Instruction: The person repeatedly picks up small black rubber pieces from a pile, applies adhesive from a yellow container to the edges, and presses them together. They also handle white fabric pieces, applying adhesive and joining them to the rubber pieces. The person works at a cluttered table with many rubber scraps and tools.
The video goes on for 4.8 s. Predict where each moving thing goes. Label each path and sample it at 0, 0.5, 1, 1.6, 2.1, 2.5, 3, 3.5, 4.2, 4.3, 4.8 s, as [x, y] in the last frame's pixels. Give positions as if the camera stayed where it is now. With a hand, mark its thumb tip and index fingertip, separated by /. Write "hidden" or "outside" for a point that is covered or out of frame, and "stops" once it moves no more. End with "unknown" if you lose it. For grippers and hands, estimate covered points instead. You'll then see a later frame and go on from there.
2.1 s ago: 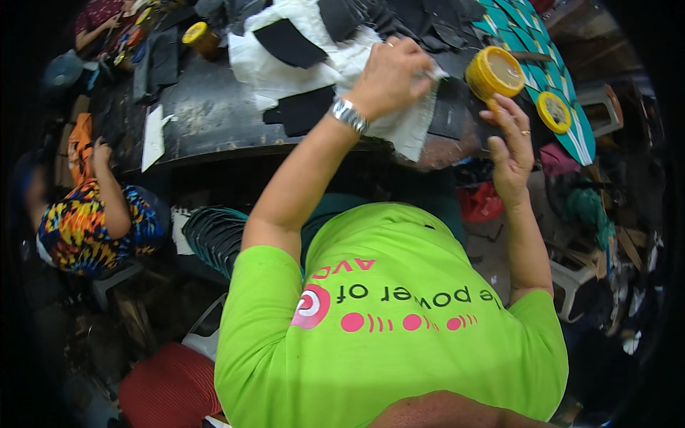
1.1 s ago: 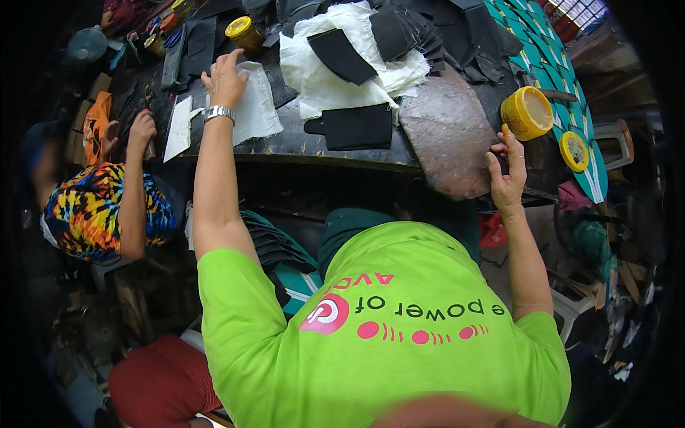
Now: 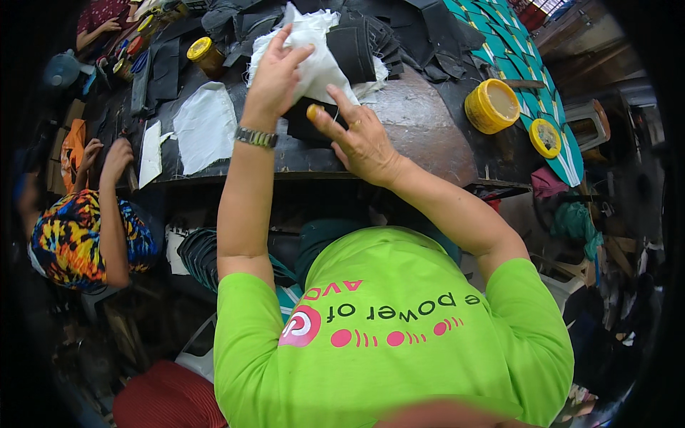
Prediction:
white fabric piece with black rubber patch: hidden hidden hidden hidden hidden hidden hidden hidden [419, 132] [428, 145] [446, 150]
pile of white fabric with black patches: [321, 59] [314, 60] [314, 53] [318, 48] [337, 29] [339, 39] [347, 35] [347, 35] [343, 38] [345, 42] [341, 47]
flat stack of black rubber pieces: [305, 123] [305, 123] [294, 111] [309, 106] [335, 89] [350, 108] stops
left hand: [305, 48]/[286, 28] [295, 68]/[248, 63] [372, 104]/[342, 58] [388, 119]/[381, 80] [410, 112]/[408, 76] [341, 117]/[339, 101] [281, 139]/[266, 122] [293, 98]/[286, 77] [323, 60]/[324, 49] [317, 62]/[320, 53] [417, 165]/[430, 144]
right hand: [337, 141]/[308, 113] [343, 60]/[397, 7] [344, 46]/[405, 15] [345, 49]/[406, 7] [376, 14]/outside [379, 31]/outside [400, 95]/[440, 46] [373, 73]/[361, 28] [465, 135]/[479, 99] [470, 142]/[480, 107] [491, 143]/[487, 96]

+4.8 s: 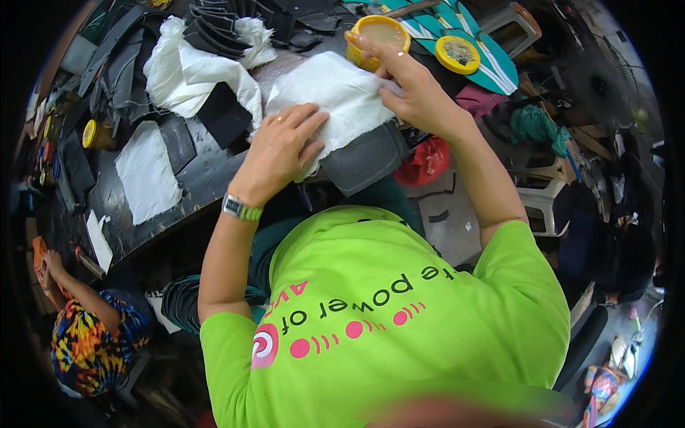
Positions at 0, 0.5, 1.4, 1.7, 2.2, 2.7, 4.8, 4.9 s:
white fabric piece with black rubber patch: [337, 116] [311, 120] [302, 122] stops
left hand: [318, 143]/[322, 115] [320, 121]/[314, 99] [309, 121]/[294, 77] [291, 103]/[293, 73] [293, 96]/[295, 70] [296, 90]/[294, 66] [293, 102]/[287, 72] [292, 102]/[287, 72]
right hand: [386, 86]/[354, 39] [391, 22]/[399, 25] [306, 98]/[311, 65] [309, 100]/[309, 67] [332, 135]/[318, 126] [346, 205]/[330, 188] [336, 124]/[317, 101] [345, 147]/[321, 124]

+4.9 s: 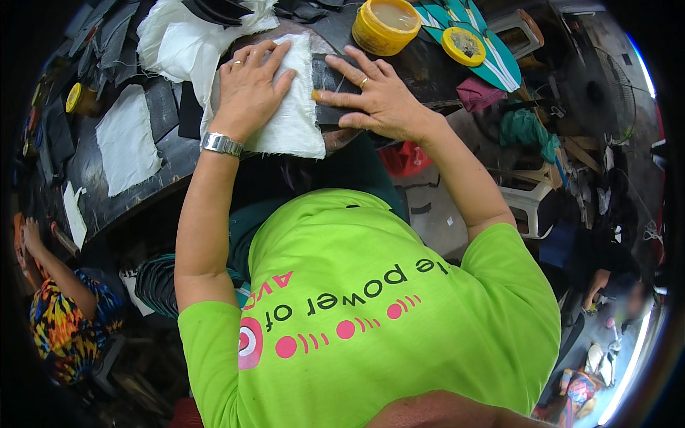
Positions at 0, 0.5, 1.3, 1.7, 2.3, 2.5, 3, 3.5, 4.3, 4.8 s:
white fabric piece with black rubber patch: [295, 98] [293, 96] [293, 98] [293, 98] [292, 98] [292, 99] [292, 98] [293, 97] [297, 93] [323, 74]
left hand: [288, 74]/[286, 42] [287, 74]/[286, 42] [299, 84]/[286, 45] unknown
right hand: [339, 125]/[317, 99] [420, 22]/[397, 19] [356, 84]/[343, 66] [347, 105]/[328, 82] [370, 79]/[352, 65] [360, 101]/[346, 81] [359, 90]/[355, 68] [326, 85]/[330, 50] [358, 80]/[387, 31] [402, 59]/[445, 7]

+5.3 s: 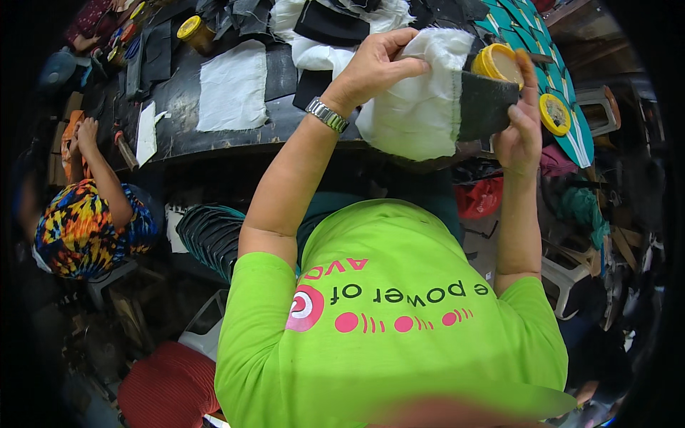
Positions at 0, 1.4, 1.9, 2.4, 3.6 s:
white fabric piece with black rubber patch: [433, 96] [207, 114] [214, 88] [217, 85] [223, 87]
left hand: [427, 68]/[434, 48] [212, 69]/[214, 63] [206, 54]/[208, 50] [200, 69]/[195, 57] [417, 118]/[426, 81]
right hand: [514, 108]/[514, 54] [459, 102]/[487, 68] [461, 103]/[487, 70] [461, 104]/[487, 71] [509, 74]/[511, 65]

